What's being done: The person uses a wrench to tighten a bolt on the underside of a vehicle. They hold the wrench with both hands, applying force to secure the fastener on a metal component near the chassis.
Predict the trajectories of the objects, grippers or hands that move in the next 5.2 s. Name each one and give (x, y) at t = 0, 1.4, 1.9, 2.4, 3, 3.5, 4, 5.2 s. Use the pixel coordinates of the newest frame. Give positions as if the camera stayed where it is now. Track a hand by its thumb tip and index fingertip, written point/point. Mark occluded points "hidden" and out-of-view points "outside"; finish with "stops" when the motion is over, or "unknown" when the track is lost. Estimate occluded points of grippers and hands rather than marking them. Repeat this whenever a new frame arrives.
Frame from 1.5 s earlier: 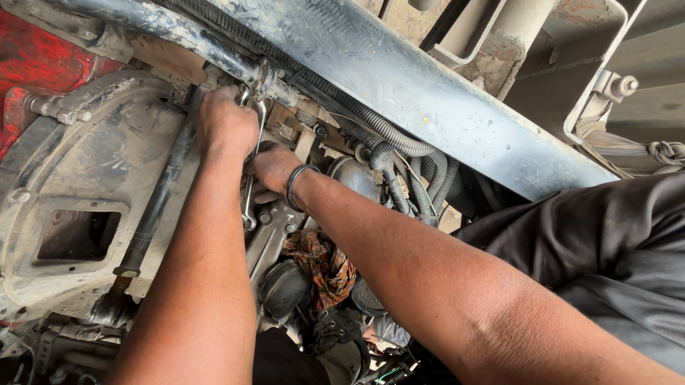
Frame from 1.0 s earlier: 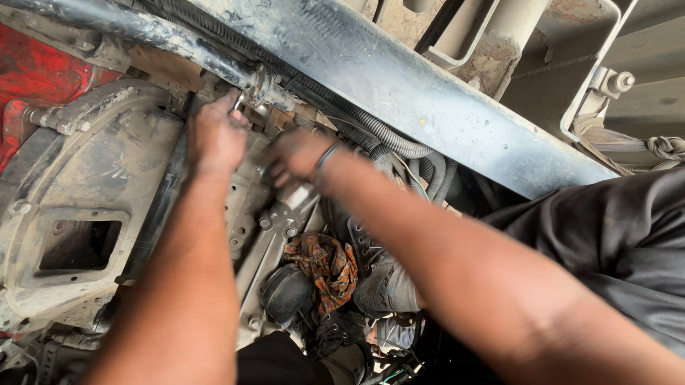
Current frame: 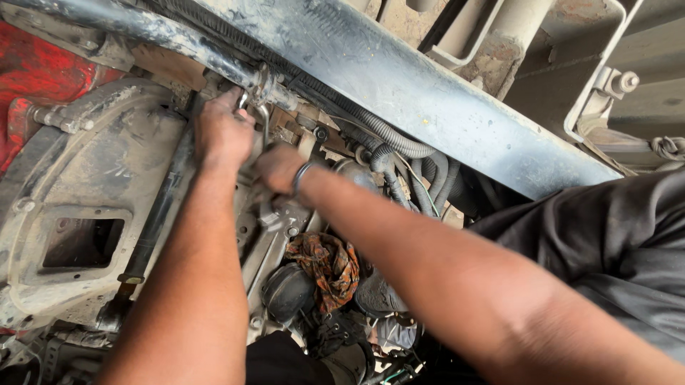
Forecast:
long silver offset ring wrench: (263, 160) (258, 168) (296, 141) (253, 164) (253, 166) (258, 165) (297, 141) (292, 151)
left hand: (245, 114)/(235, 85) (243, 111)/(241, 86) (228, 123)/(230, 101) (239, 117)/(238, 95) (245, 113)/(238, 91) (242, 114)/(240, 90) (233, 116)/(236, 89) (234, 119)/(231, 97)
right hand: (259, 166)/(255, 176) (255, 170)/(251, 166) (282, 145)/(283, 149) (255, 193)/(245, 188) (243, 174)/(243, 181) (257, 175)/(252, 165) (284, 142)/(280, 150) (280, 150)/(274, 161)

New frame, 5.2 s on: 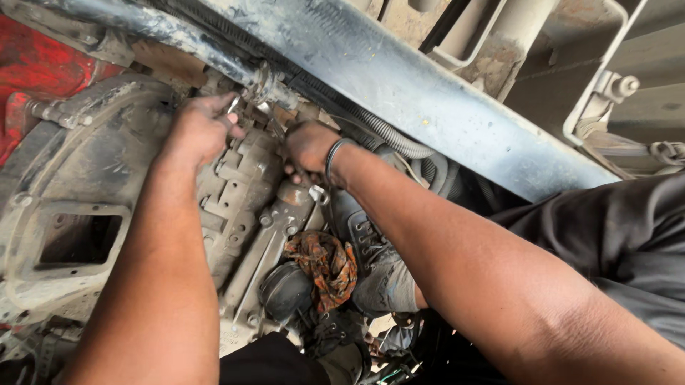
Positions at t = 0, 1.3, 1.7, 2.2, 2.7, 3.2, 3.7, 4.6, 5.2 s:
long silver offset ring wrench: (291, 151) (280, 156) (251, 165) (298, 140) (254, 166) (297, 134) (257, 168) (281, 154) (294, 142)
left hand: (234, 117)/(231, 96) (231, 115)/(236, 95) (244, 109)/(247, 109) (232, 111)/(237, 94) (247, 110)/(247, 111) (241, 110)/(236, 89) (241, 108)/(236, 93) (236, 108)/(234, 94) (231, 113)/(236, 93)
right hand: (279, 150)/(273, 160) (271, 156)/(268, 164) (240, 170)/(238, 173) (286, 138)/(283, 147) (247, 164)/(240, 175) (281, 141)/(281, 151) (254, 174)/(248, 163) (273, 151)/(267, 161) (282, 136)/(277, 145)

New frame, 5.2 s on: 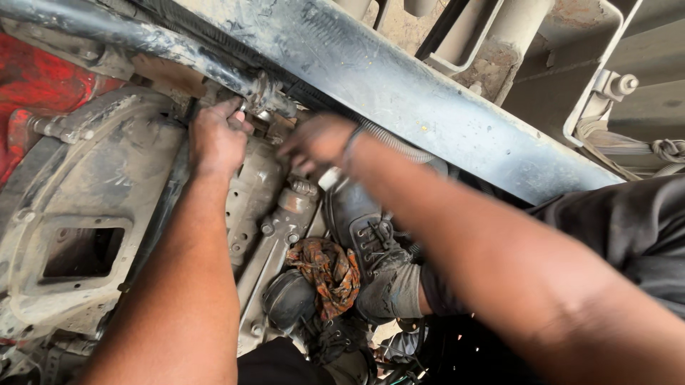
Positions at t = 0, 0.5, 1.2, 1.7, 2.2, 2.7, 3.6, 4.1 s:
long silver offset ring wrench: (298, 148) (257, 172) (284, 159) (254, 173) (304, 142) (257, 174) (258, 173) (303, 142)
left hand: (235, 119)/(239, 100) (242, 114)/(237, 97) (226, 121)/(224, 100) (245, 118)/(242, 105) (240, 116)/(238, 97) (243, 113)/(236, 96) (242, 114)/(236, 101) (238, 118)/(238, 102)
right hand: (286, 142)/(281, 151) (246, 176)/(242, 186) (278, 156)/(272, 164) (239, 183)/(241, 168) (297, 139)/(292, 140) (245, 176)/(257, 169) (249, 170)/(244, 174) (281, 129)/(277, 143)

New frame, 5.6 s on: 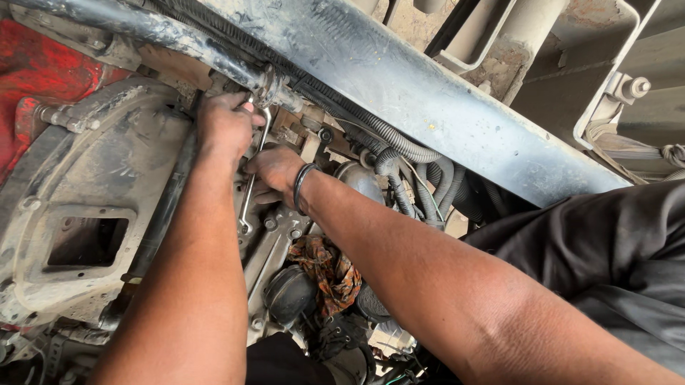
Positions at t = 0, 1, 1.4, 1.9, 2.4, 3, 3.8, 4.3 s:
long silver offset ring wrench: (255, 168) (260, 167) (292, 143) (264, 166) (297, 142) (250, 169) (274, 164) (262, 169)
right hand: (245, 166)/(242, 172) (248, 163)/(244, 170) (268, 134)/(270, 137) (258, 164)/(254, 151) (276, 134)/(274, 140) (242, 167)/(237, 174) (264, 155)/(259, 164) (249, 165)/(245, 171)

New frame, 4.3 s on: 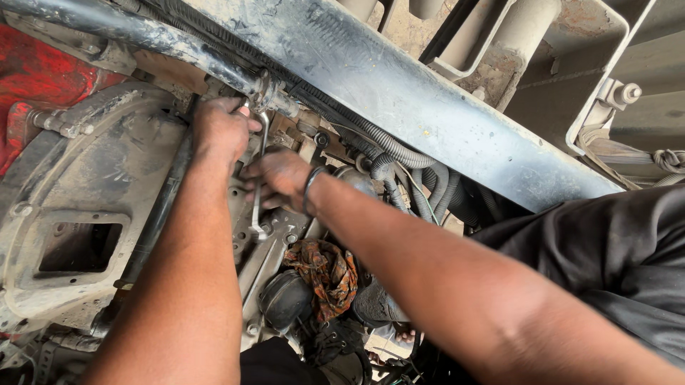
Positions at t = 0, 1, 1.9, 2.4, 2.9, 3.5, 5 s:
long silver offset ring wrench: (260, 173) (273, 166) (284, 157) (291, 158) (296, 157) (258, 171) (275, 164)
left hand: (247, 110)/(244, 101) (245, 110)/(239, 99) (241, 109)/(240, 97) (239, 111)/(238, 102) (240, 104)/(238, 95) (240, 137)/(241, 100) (234, 127)/(235, 94)
right hand: (247, 170)/(243, 176) (261, 161)/(261, 165) (270, 149)/(268, 156) (278, 145)/(271, 152) (287, 149)/(283, 152) (247, 179)/(268, 157) (270, 171)/(266, 173)

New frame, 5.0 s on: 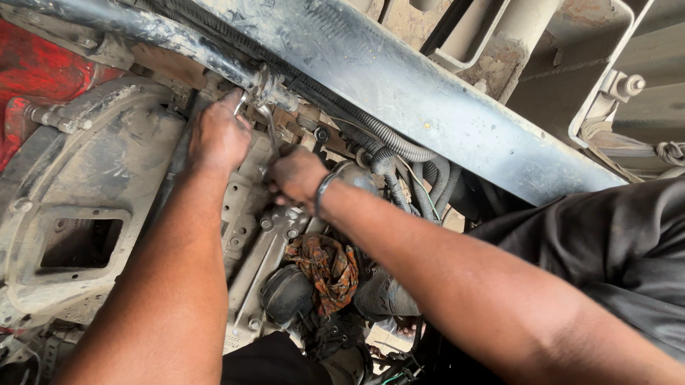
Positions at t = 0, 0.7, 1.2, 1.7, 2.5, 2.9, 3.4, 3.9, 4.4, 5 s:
long silver offset ring wrench: (277, 160) (276, 166) (258, 166) (248, 168) (286, 141) (271, 167) (249, 168) (247, 168) (285, 144) (258, 172)
right hand: (273, 168)/(268, 170) (265, 178)/(268, 168) (251, 183)/(263, 165) (244, 188)/(249, 155) (277, 146)/(272, 155) (264, 182)/(264, 169) (244, 184)/(251, 170) (235, 182)/(224, 188) (269, 156)/(272, 166) (249, 187)/(248, 184)

